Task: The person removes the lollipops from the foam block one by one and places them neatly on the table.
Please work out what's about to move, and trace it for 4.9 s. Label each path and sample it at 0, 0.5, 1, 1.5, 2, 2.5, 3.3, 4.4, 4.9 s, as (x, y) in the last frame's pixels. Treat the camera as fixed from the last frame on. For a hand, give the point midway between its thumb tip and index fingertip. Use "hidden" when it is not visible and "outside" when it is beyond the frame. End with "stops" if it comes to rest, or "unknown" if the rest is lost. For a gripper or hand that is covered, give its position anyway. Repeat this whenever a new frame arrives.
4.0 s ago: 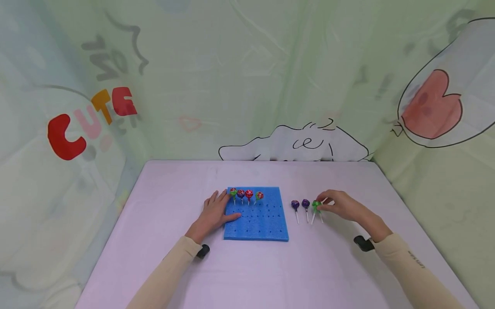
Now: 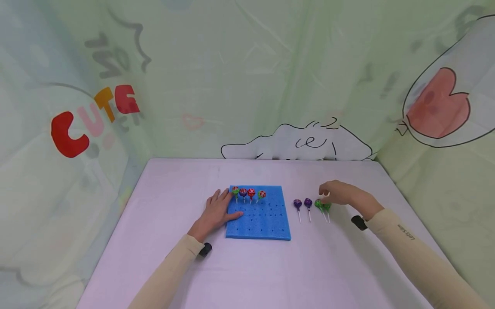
right hand: (331, 200) (321, 198) (314, 196) (305, 199) (296, 200) (290, 200) (280, 196) (272, 195) (272, 195)

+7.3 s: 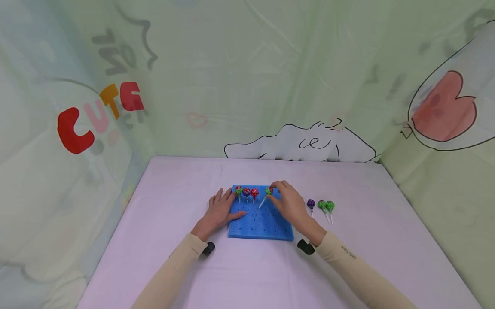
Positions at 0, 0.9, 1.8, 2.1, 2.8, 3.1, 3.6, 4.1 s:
green lollipop: (269, 191) (270, 198) (273, 197) (274, 198) (279, 201) (282, 201) (285, 200) (288, 202)
right hand: (280, 193) (281, 199) (283, 198) (285, 199) (291, 200) (293, 200) (297, 200) (300, 201)

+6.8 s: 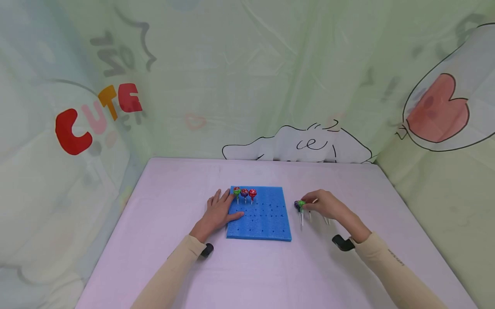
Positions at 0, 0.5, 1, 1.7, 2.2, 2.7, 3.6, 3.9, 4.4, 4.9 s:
green lollipop: (302, 204) (306, 204) (308, 204) (314, 205) (318, 206) (325, 206) (339, 207) (337, 207) stops
right hand: (313, 205) (317, 206) (320, 206) (325, 205) (330, 206) (338, 205) (351, 207) stops

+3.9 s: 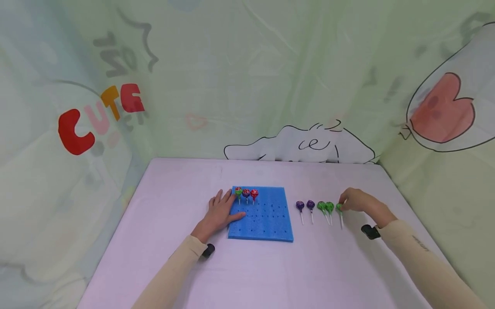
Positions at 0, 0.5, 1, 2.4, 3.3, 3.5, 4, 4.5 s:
right hand: (352, 208) (350, 208) (350, 208) (344, 202) (324, 198) (320, 198) (310, 199) (304, 199)

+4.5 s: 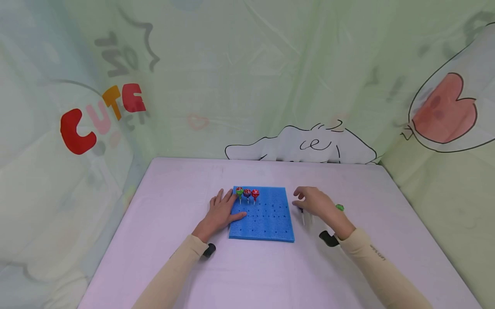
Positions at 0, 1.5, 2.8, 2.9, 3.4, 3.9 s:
right hand: (305, 200) (291, 196) (272, 193) (271, 193) (267, 194) (266, 194)

